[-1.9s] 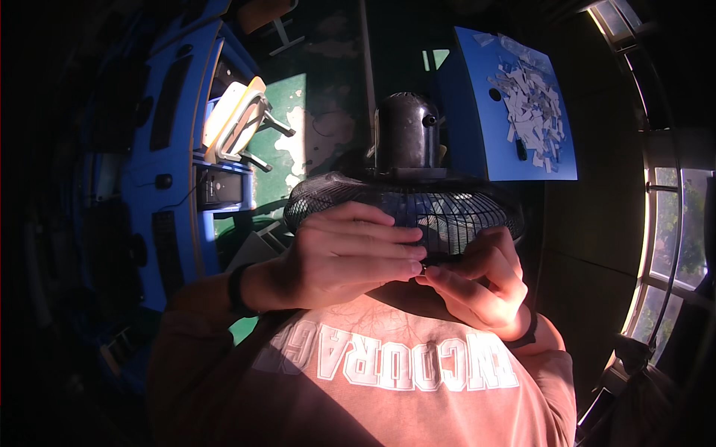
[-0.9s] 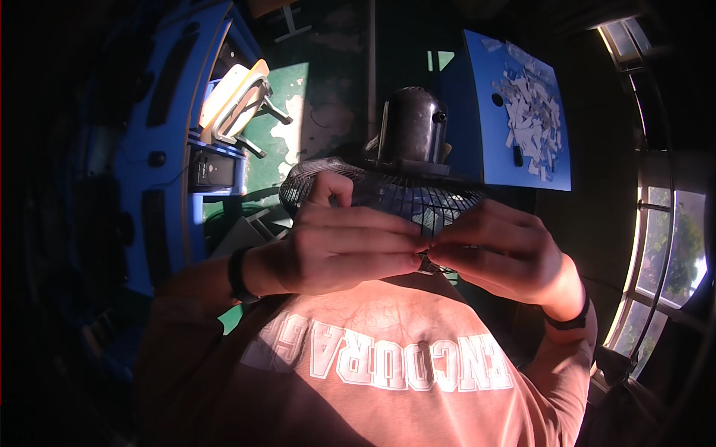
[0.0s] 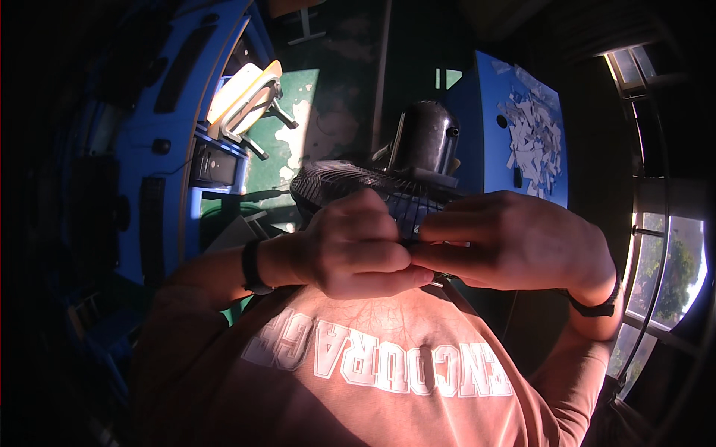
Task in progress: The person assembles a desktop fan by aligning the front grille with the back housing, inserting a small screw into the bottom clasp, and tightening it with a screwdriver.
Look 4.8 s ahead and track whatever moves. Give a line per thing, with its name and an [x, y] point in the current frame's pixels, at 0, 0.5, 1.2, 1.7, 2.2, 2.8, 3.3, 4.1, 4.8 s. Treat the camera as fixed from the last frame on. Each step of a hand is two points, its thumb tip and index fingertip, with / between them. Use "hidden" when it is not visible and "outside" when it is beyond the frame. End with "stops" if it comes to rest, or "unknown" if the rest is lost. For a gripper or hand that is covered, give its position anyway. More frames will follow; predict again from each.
black pedestal fan: [412, 182] [395, 188] [387, 192] [393, 192] [409, 199] [415, 204] [415, 204] [423, 196] [436, 190]
round wire front grille: [436, 279] [401, 264] [406, 269] [409, 272] [404, 271] [406, 272] [407, 267] [395, 243] [414, 244]
black plastic rim band: [409, 242] [407, 242] [419, 249] [423, 251] [416, 249] [415, 249] [420, 252] [428, 235] [432, 231]
left hand: [411, 267]/[421, 273] [378, 245]/[387, 238] [381, 255]/[394, 247] [393, 259]/[402, 252] [390, 250]/[394, 249] [394, 252]/[394, 245] [392, 248]/[404, 231] [396, 242]/[437, 212] [387, 247]/[444, 222]
right hand: [452, 267]/[428, 252] [444, 264]/[417, 255] [463, 274]/[427, 257] [455, 276]/[427, 261] [451, 270]/[420, 258] [451, 262]/[418, 262] [455, 255]/[421, 244] [469, 242]/[485, 246] [453, 241]/[501, 260]

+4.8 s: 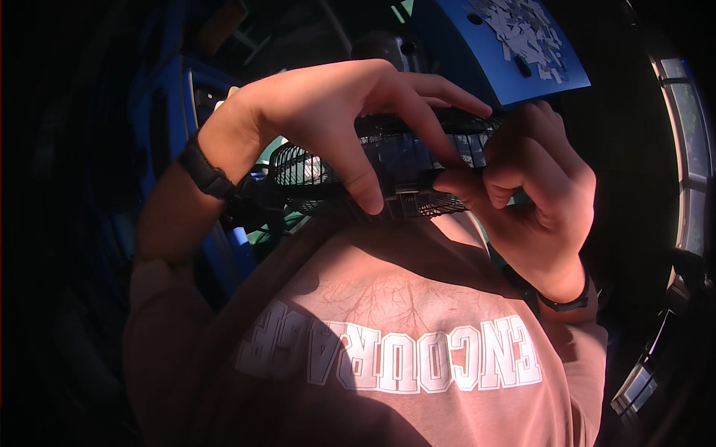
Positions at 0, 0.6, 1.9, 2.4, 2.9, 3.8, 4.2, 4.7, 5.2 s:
black pedestal fan: [392, 134] [472, 140] [476, 147] [459, 179] [452, 188] [427, 211] [395, 221] [372, 214] [394, 233]
round wire front grille: [392, 205] [452, 215] [515, 217] [456, 251] [454, 255] [397, 255] [371, 258] [425, 261] [425, 261]
green-handled screwdriver: [520, 64] [520, 64] [527, 94] [559, 262] [444, 357] [349, 283] [296, 264] [352, 214] [349, 271]
black plastic rim band: [408, 182] [472, 198] [520, 210] [496, 230] [487, 229] [430, 236] [400, 250] [437, 284] [463, 308]
left hand: [365, 219]/[428, 167] [406, 237]/[457, 192] [423, 262]/[459, 255] [405, 254]/[458, 247] [390, 238]/[451, 239] [416, 227]/[460, 234] [408, 246]/[447, 259] [458, 237]/[472, 255] [448, 218]/[461, 236]
right hand: [439, 184]/[505, 190] [490, 208]/[516, 220] [524, 102]/[534, 103] [540, 289]/[547, 261] [406, 370]/[431, 352] [316, 285]/[356, 301] [265, 265]/[295, 290] [340, 220]/[349, 215] [332, 266]/[343, 262]

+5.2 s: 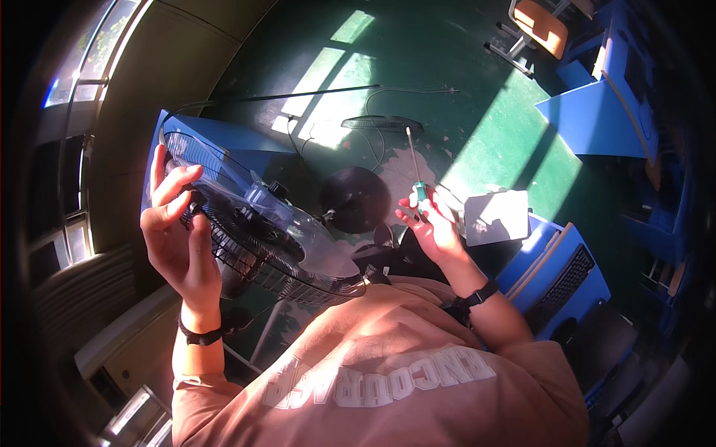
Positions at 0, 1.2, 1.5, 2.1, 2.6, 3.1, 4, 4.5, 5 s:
black pedestal fan: [252, 229] [244, 211] [260, 208] [266, 239] [258, 247] [246, 209] [269, 196] [265, 210] [262, 224]
round wire front grille: [383, 125] [383, 125] [383, 125] [383, 125] [383, 125] [383, 125] [383, 125] [406, 105] [397, 96]
green-handled screwdriver: [418, 182] [512, 166] [544, 199] [553, 327] hidden hidden hidden hidden hidden
black plastic rim band: [263, 97] [254, 120] [273, 115] [333, 176] [295, 168] [263, 111] [261, 129] [256, 142] [252, 155]
left hand: [197, 214]/[188, 199] [194, 250]/[184, 226] [190, 230]/[184, 211] [173, 204]/[176, 180] [201, 213]/[191, 204] [204, 245]/[192, 225] [263, 194]/[255, 197] unknown
right hand: [427, 201]/[417, 192] [512, 177]/[505, 171] [542, 202]/[535, 199] [546, 330]/[544, 333] [541, 334]/[542, 332] [576, 207]/[581, 199] [434, 93]/[446, 97] [428, 98]/[448, 101] [425, 83]/[432, 87]

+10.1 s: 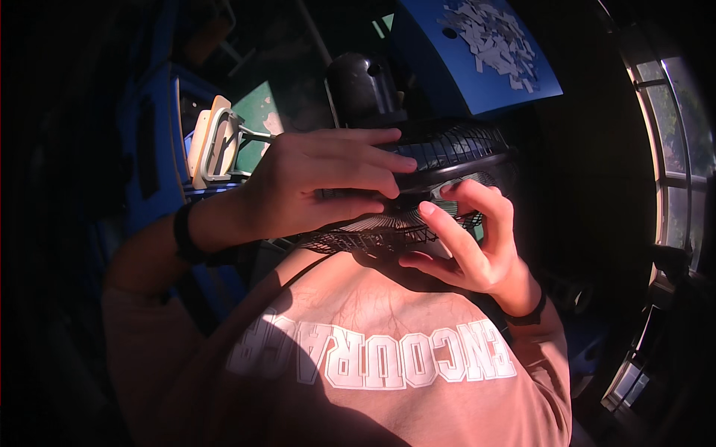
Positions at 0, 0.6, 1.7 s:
black pedestal fan: [386, 140] [376, 145] [332, 152]
round wire front grille: [392, 229] [390, 225] [354, 212]
black plastic rim band: [431, 179] [409, 181] [363, 262]
left hand: [367, 207]/[383, 188] [364, 204]/[382, 185] [346, 271]/[348, 268]
right hand: [422, 243]/[427, 209] [431, 245]/[450, 209] [419, 176]/[430, 160]

